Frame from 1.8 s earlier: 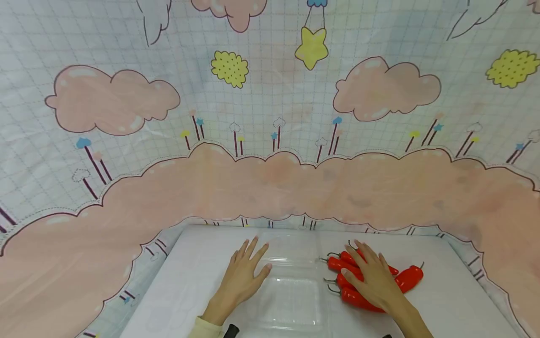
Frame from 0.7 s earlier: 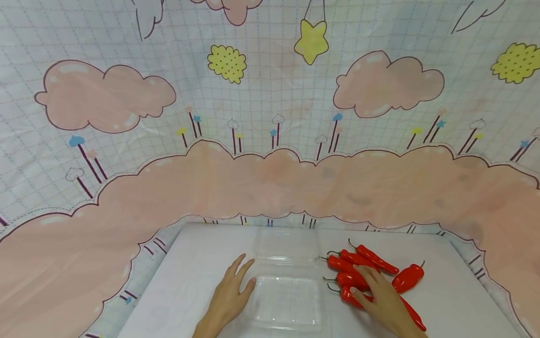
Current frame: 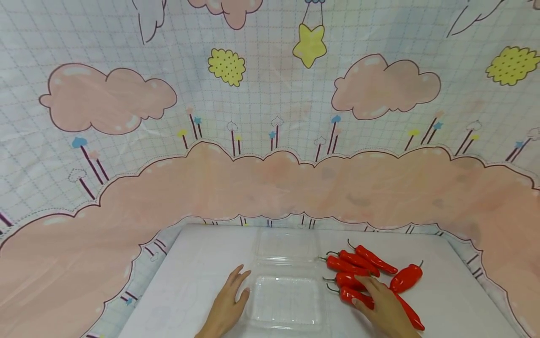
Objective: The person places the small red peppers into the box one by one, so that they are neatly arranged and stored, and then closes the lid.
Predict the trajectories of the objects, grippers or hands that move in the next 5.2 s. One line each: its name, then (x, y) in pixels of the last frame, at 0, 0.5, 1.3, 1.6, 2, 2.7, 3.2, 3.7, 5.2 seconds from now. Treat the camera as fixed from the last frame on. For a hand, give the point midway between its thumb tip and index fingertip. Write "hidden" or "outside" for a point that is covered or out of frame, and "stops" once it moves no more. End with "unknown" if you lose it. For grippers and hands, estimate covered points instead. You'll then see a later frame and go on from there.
red chili pepper: (359, 300) (359, 300) (357, 300) (357, 299) (361, 295) (358, 284) (343, 281) (330, 282) (299, 292)
right hand: (346, 292) (345, 296) (343, 301) (342, 301) (347, 296) (342, 283) (327, 280) (315, 280) (285, 291)

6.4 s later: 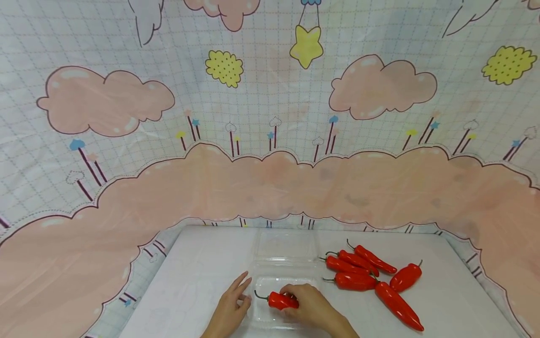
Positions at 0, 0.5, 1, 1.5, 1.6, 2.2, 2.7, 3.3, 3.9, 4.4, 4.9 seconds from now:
red chili pepper: (289, 303) (287, 307) (285, 314) stops
right hand: (275, 305) (274, 309) (273, 311) (275, 306) (276, 304) (280, 294) (290, 286) (305, 290) (324, 289) (339, 287) (352, 287)

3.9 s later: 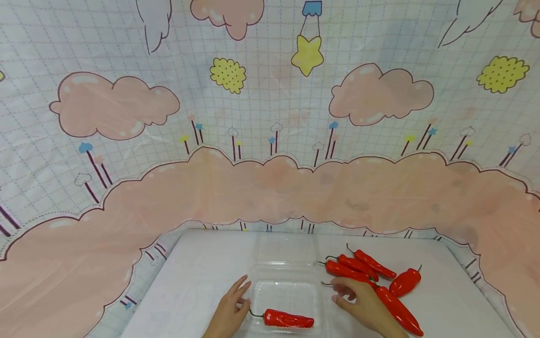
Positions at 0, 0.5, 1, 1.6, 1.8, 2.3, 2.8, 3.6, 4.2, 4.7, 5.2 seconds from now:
red chili pepper: (398, 310) (398, 310) (398, 310) (398, 310) (398, 310) (398, 310) (398, 310) (398, 309) (397, 308) (396, 306) (393, 298)
right hand: (324, 291) (339, 290) (352, 290) (367, 288) (371, 287) (377, 289) (381, 295) (381, 300) (380, 302) (379, 298) (378, 290)

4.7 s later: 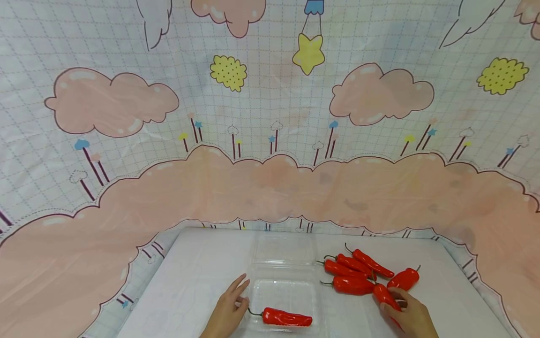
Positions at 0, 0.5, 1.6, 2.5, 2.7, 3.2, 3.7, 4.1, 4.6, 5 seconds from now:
red chili pepper: (394, 305) (392, 297) (375, 285) (357, 279) (352, 276) (342, 276) (334, 275) (326, 278) (317, 283) (309, 284)
right hand: (377, 298) (377, 289) (361, 279) (345, 271) (338, 269) (327, 270) (320, 271) (312, 275) (303, 278) (296, 280)

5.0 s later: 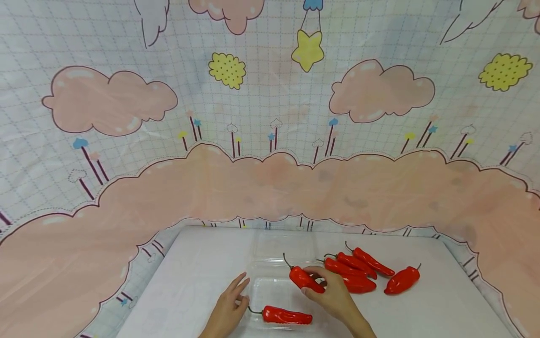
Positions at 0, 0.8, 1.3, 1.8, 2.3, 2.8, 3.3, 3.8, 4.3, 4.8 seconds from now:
red chili pepper: (309, 283) (297, 286) (292, 289) (288, 291) (285, 294) (284, 295) (284, 298) stops
right hand: (295, 279) (284, 285) (279, 288) (275, 291) (270, 292) (270, 294) (271, 299) (273, 302) (272, 297) (271, 287)

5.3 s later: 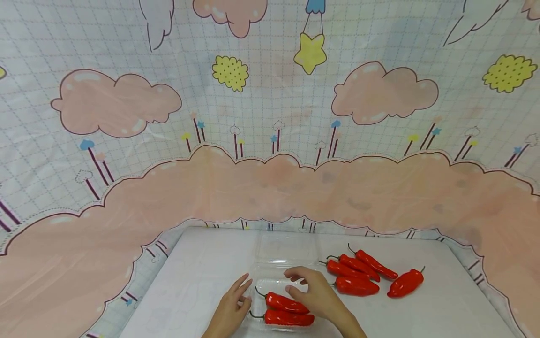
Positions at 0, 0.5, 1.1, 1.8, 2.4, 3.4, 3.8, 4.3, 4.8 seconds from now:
right hand: (278, 283) (286, 279) (300, 277) (319, 279) (331, 279) (342, 278) (343, 282) (342, 286) (339, 291)

